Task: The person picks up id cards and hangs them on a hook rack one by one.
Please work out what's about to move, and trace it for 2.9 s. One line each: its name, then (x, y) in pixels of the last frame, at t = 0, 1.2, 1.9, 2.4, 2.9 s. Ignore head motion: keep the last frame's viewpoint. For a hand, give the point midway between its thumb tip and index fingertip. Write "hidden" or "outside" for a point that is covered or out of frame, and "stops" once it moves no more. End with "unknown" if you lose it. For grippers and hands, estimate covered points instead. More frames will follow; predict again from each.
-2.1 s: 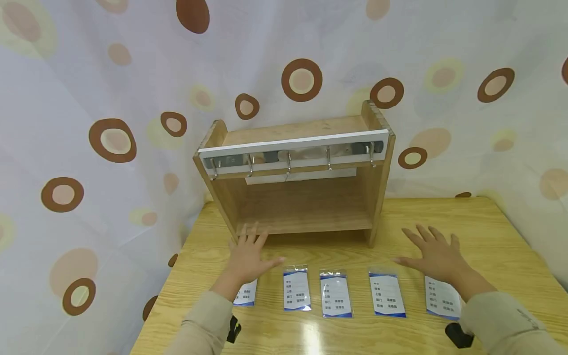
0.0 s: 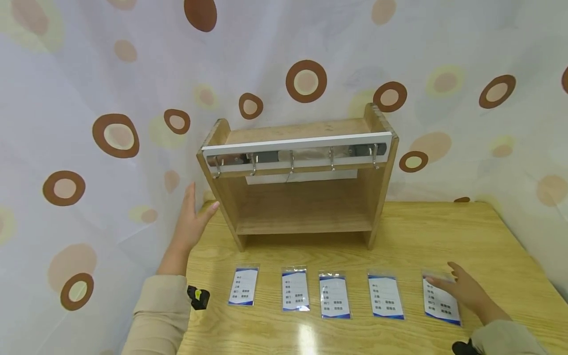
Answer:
left hand: (214, 190) (214, 157) (218, 151) (217, 149) (215, 144)

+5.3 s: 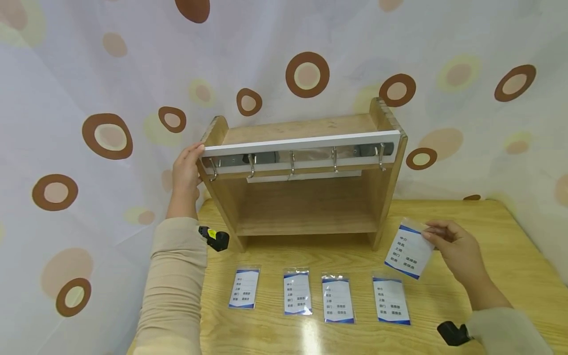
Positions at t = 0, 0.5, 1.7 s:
blue and white ID card: (410, 250) (397, 241) hidden
right hand: (425, 227) (412, 218) unknown

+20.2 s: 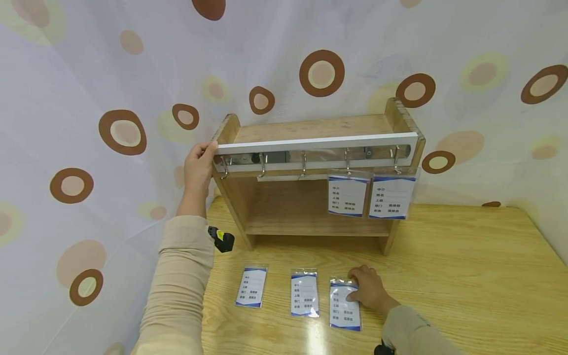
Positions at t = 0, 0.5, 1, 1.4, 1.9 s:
blue and white ID card: (345, 305) (344, 303) (350, 297) (348, 291) hidden
right hand: (351, 283) (354, 282) (362, 272) (356, 263) unknown

